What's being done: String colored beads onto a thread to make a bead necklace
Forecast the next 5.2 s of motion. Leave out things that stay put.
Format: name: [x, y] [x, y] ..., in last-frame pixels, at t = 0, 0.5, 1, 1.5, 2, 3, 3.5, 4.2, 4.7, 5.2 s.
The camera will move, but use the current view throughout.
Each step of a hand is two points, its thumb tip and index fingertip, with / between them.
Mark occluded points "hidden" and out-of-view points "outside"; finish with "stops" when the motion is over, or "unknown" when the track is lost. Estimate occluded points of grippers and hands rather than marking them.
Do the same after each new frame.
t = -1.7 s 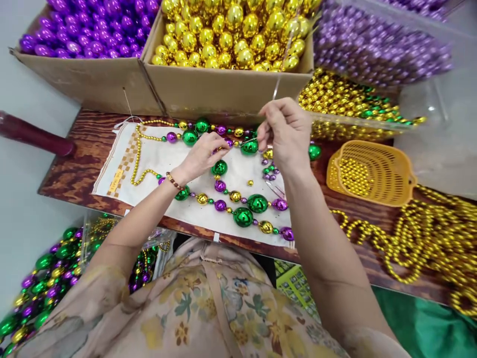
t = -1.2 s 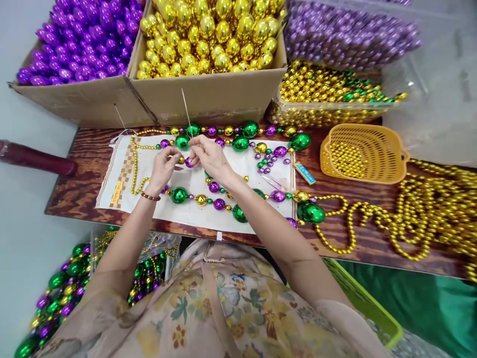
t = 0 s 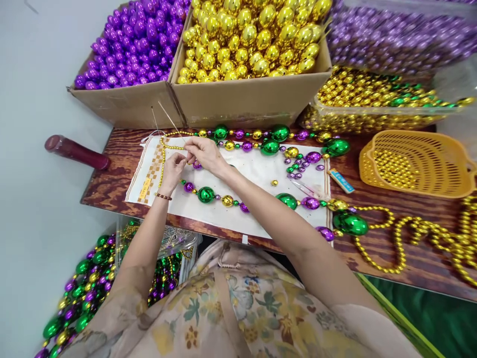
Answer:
green, purple and gold bead necklace: [235, 197] [226, 195] [259, 203] [243, 198] [209, 191] [224, 188] [220, 188] [220, 191] stops
long beading needle: [170, 119] [178, 117] [159, 126] [170, 123] [181, 120] [167, 129] [173, 122] [191, 119] [193, 130] [183, 150]
purple oval bead: [198, 165] [194, 164] [191, 165] [188, 167] [186, 168] [187, 166] [187, 164] [185, 163] [174, 158] [169, 156]
left hand: [186, 160]/[186, 162] [183, 159]/[183, 161] [174, 160]/[173, 161] [173, 162]/[174, 162] [177, 159]/[178, 161] [190, 168]/[189, 158] [191, 169]/[193, 163] [187, 166]/[186, 155] [183, 161]/[183, 154] [169, 151]/[170, 148]
right hand: [187, 147]/[187, 152] [188, 143]/[187, 147] [169, 157]/[166, 159] [175, 166]/[171, 167] [187, 147]/[187, 150] [182, 152]/[178, 153] [184, 147]/[181, 148] [193, 145]/[194, 147] [197, 153]/[196, 155] [194, 162]/[192, 165]

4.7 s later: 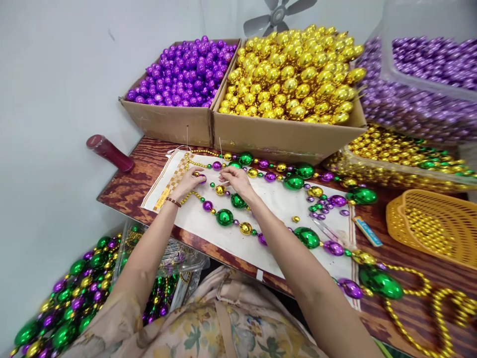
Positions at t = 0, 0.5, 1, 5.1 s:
long beading needle: [221, 152] [208, 168] [264, 153] hidden
purple oval bead: [198, 174] [193, 171] [167, 148] [295, 204]
left hand: [206, 179]/[206, 171] [195, 167]/[195, 164] [168, 142]/[169, 144] [166, 188]/[166, 189]
right hand: [221, 174]/[220, 176] [216, 181]/[214, 184] [262, 177]/[259, 178] [271, 195]/[270, 192]

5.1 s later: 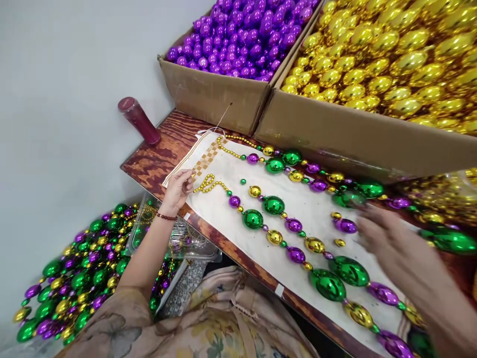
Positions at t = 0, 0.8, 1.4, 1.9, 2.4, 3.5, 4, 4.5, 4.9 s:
green, purple and gold bead necklace: [292, 239] [272, 234] [296, 239] [301, 240] [297, 236] [291, 235] stops
pink thread snips: hidden [209, 168] [405, 285] [411, 287] [420, 291] stops
left hand: [195, 172]/[193, 173] [201, 175]/[200, 177] [205, 178]/[203, 176] [218, 176]/[217, 177] [214, 183]/[213, 184] [226, 159]/[226, 162] [243, 177]/[241, 181] [234, 174]/[232, 183] [242, 181]/[238, 186]
right hand: [329, 211]/[322, 205] [207, 168]/[206, 172] [408, 285]/[406, 285] [335, 224]/[324, 223] [210, 177]/[204, 181] [229, 146]/[232, 148] [217, 139]/[219, 140] [242, 176]/[242, 182] [250, 179]/[247, 184]

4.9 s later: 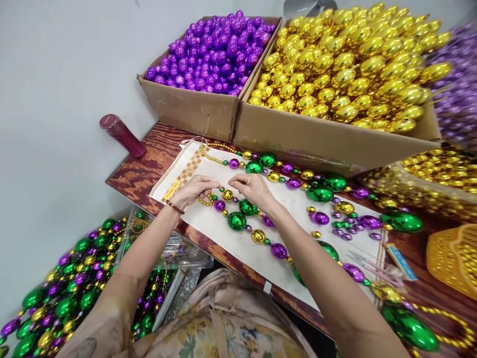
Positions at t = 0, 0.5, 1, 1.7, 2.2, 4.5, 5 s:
left hand: [223, 186]/[220, 191] [220, 180]/[221, 186] [223, 181]/[220, 188] [226, 181]/[227, 186] [217, 167]/[215, 173] unknown
right hand: [231, 184]/[229, 189] [222, 182]/[220, 185] [230, 178]/[227, 182] [225, 187]/[224, 188] [240, 183]/[239, 189] unknown

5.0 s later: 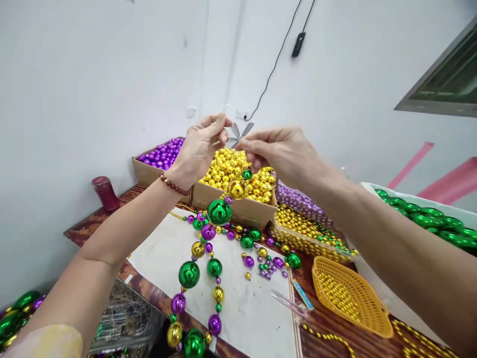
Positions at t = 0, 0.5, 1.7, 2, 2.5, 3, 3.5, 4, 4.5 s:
green, purple and gold bead necklace: [205, 254] [212, 254] [217, 250] [206, 222] [200, 196] [211, 183] [210, 221] [215, 246] [225, 266]
right hand: [231, 142]/[240, 152] [248, 150]/[248, 161] [233, 52]/[253, 46] [210, 1]/outside [199, 30]/[209, 27] outside [209, 88]/[211, 89] [216, 153]/[220, 155] [228, 191]/[229, 193]

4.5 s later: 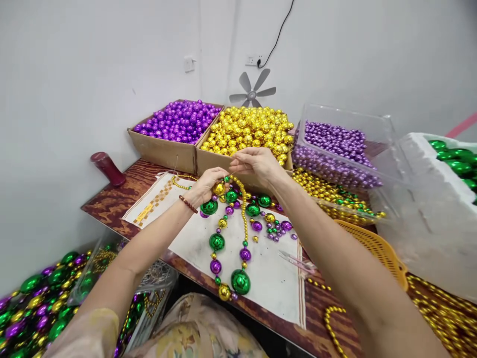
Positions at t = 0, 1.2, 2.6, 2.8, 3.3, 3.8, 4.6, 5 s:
left hand: [231, 175]/[227, 174] [238, 216]/[236, 218] [232, 232]/[229, 235] [232, 236]/[227, 238] [224, 228]/[220, 231] [230, 228]/[225, 229] [231, 228]/[225, 230] [227, 220]/[223, 221]
right hand: [232, 155]/[233, 158] [231, 229]/[231, 231] [232, 229]/[234, 234] [226, 227]/[225, 226] [237, 183]/[237, 181] [227, 223]/[223, 227] unknown

